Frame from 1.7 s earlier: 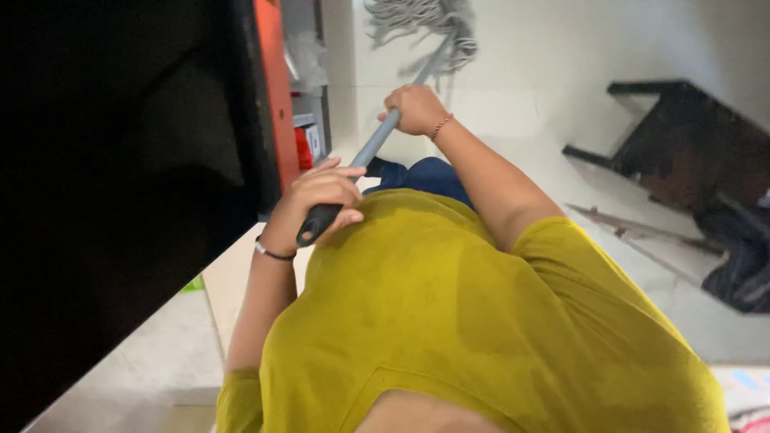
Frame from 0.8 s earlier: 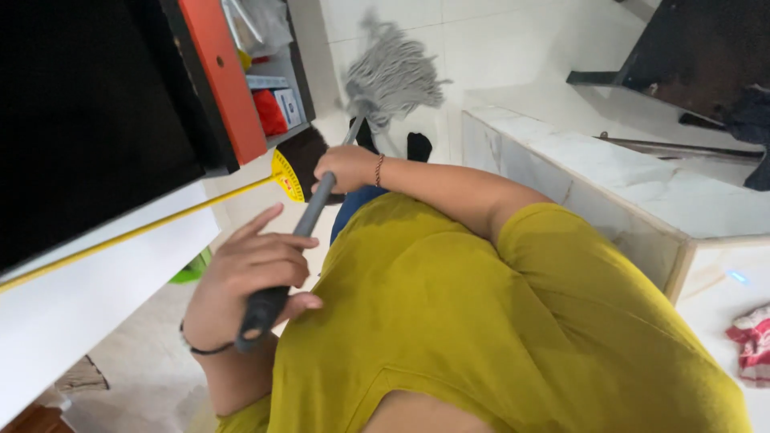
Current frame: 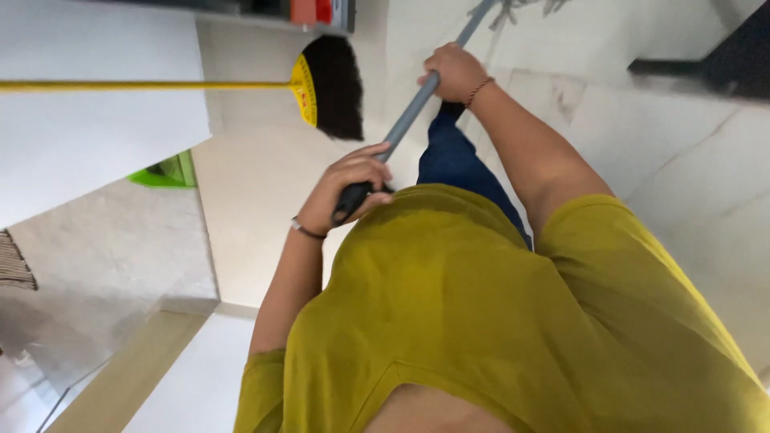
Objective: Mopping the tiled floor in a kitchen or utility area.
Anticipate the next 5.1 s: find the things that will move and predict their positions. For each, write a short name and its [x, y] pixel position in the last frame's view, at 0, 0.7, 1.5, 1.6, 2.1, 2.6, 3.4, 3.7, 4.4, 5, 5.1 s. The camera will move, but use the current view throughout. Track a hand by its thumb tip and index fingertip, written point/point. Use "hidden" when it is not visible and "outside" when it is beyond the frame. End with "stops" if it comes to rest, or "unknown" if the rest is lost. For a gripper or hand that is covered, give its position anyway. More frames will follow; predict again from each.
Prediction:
grey string mop: [463, 38] [339, 195] outside outside [324, 167] [374, 4] outside outside outside outside outside
left hand: [393, 201]/[374, 188] [271, 363]/[257, 354] [431, 64]/[419, 58] [414, 105]/[402, 99] [290, 291]/[278, 291] [352, 159]/[336, 155] outside outside outside outside outside
right hand: [421, 77]/[437, 78] [315, 222]/[333, 219] [474, 78]/[478, 61] [467, 85]/[473, 57] [316, 200]/[315, 187] [350, 69]/[356, 66] outside outside outside outside outside

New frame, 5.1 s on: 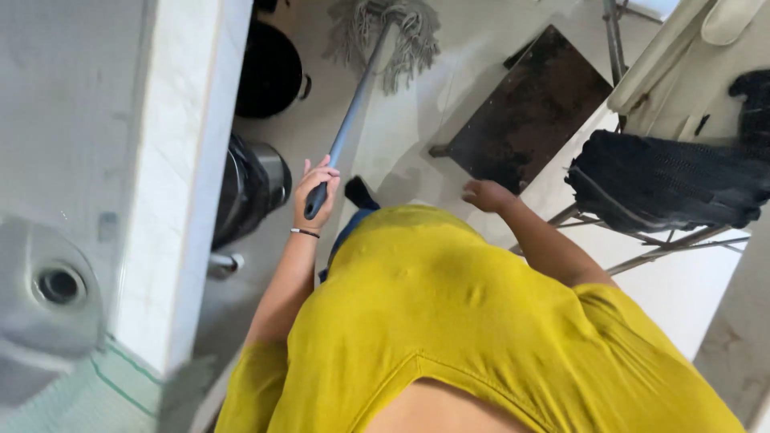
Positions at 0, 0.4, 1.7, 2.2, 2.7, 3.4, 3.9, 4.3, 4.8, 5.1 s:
grey string mop: [355, 106] [344, 42] outside outside [335, 79] outside [357, 82] [337, 293] [326, 301] [362, 190]
left hand: [335, 182]/[330, 187] [323, 105]/[315, 109] outside [410, 18]/[397, 12] [344, 178]/[321, 180] [382, 62]/[372, 67] [393, 183]/[380, 187] [431, 396]/[402, 404] [415, 382]/[392, 388] [368, 269]/[366, 273]
right hand: [464, 198]/[465, 189] [468, 210]/[471, 205] [352, 61]/[366, 54] [425, 22]/[435, 18] [338, 142]/[340, 138] [384, 24]/[368, 11] [380, 122]/[370, 116] [372, 295]/[365, 295] [372, 295]/[368, 285] [383, 172]/[381, 165]

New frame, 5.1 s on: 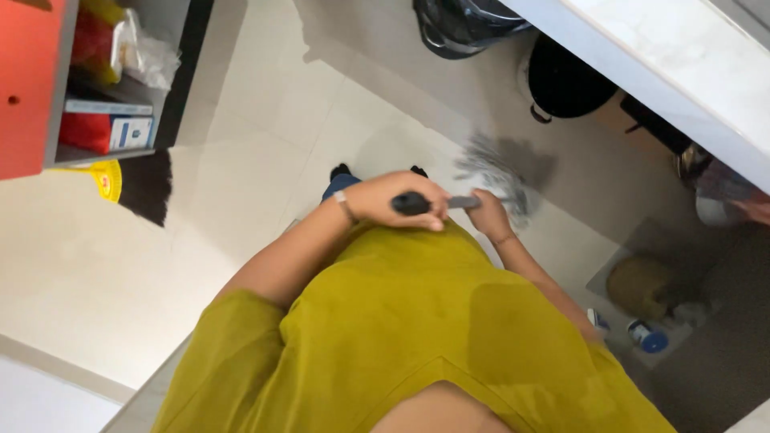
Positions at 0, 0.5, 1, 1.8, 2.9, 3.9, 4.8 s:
grey string mop: [479, 201] [331, 119] [213, 30] [494, 215] [86, 85] outside [75, 106]
left hand: [439, 230]/[428, 220] [215, 189]/[200, 175] [133, 168]/[106, 150] [445, 221]/[457, 209] [10, 215]/outside outside outside
right hand: [465, 202]/[471, 202] [327, 142]/[329, 142] [229, 82]/[245, 77] [482, 216]/[493, 216] [141, 137]/[155, 132] [102, 63]/[120, 60] [112, 148]/[133, 147]

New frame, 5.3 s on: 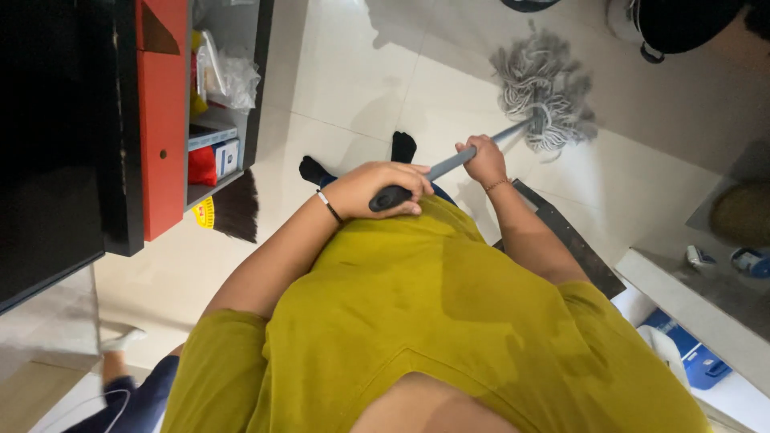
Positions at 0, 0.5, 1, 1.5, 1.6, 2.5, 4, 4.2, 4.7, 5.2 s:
grey string mop: [494, 138] [344, 91] [264, 185] [445, 141] [490, 143] [275, 126] [318, 240] [227, 269] [284, 238] [425, 212]
left hand: [417, 215]/[407, 204] [281, 245]/[266, 231] [164, 350]/[141, 323] [373, 278]/[362, 254] [412, 242]/[402, 226] [173, 269]/[155, 260] [190, 359]/[182, 346] [97, 430]/[84, 414] [144, 362]/[135, 358] [343, 239]/[336, 233]
right hand: [455, 146]/[466, 153] [325, 118]/[340, 117] [262, 223]/[268, 214] [396, 161]/[402, 164] [435, 149]/[445, 157] [253, 140]/[274, 138] [292, 225]/[304, 217] [208, 260]/[222, 254] [256, 229]/[265, 227] [404, 197]/[415, 185]

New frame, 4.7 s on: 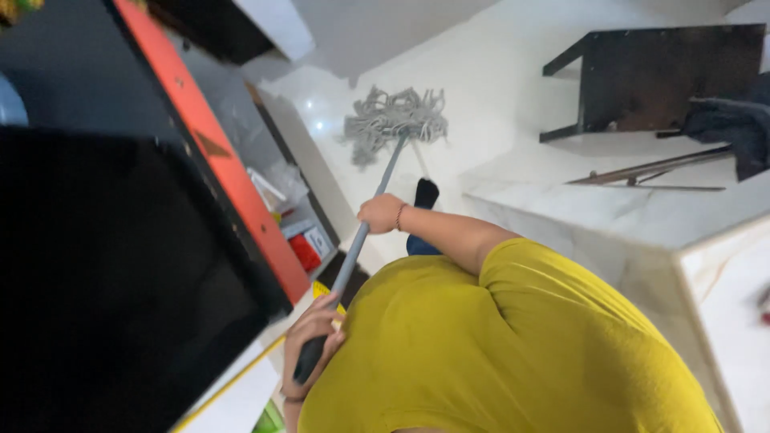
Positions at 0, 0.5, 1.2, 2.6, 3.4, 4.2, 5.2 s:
grey string mop: [381, 189] [457, 41] outside outside outside outside outside
left hand: [345, 332]/[335, 335] [418, 127]/[406, 122] outside outside outside outside outside
right hand: [366, 229]/[371, 225] [452, 110]/[453, 98] [540, 129]/[543, 134] outside outside outside outside

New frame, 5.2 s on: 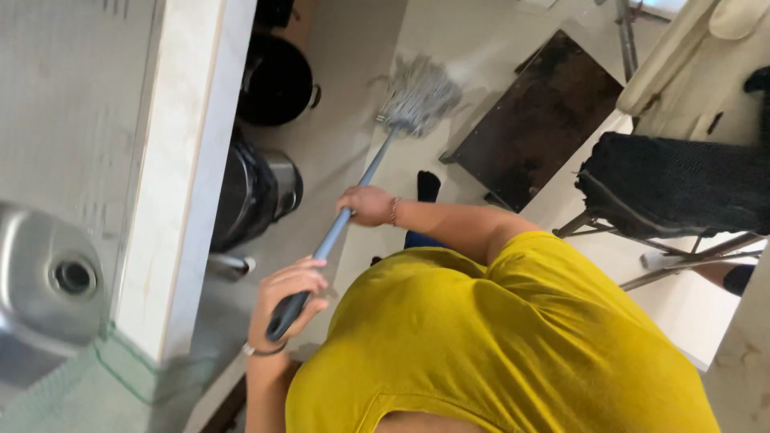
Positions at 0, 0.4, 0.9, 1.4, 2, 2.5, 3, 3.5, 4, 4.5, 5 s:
grey string mop: [365, 182] [335, 266] [383, 87] [376, 123] [349, 325] [380, 147] [394, 63] [340, 249] outside [295, 413] outside
left hand: [332, 298]/[313, 286] [300, 404]/[284, 396] [395, 178]/[385, 167] [389, 221]/[378, 218] outside [369, 250]/[360, 244] [401, 155]/[391, 153] [374, 373]/[363, 374] outside outside outside
right hand: [348, 222]/[343, 215] [328, 307]/[334, 297] [397, 122]/[382, 99] [446, 167]/[436, 150] [348, 373]/[349, 360] [385, 181]/[383, 175] [396, 104]/[401, 95] [376, 273]/[371, 277] outside [336, 391]/[336, 380] outside

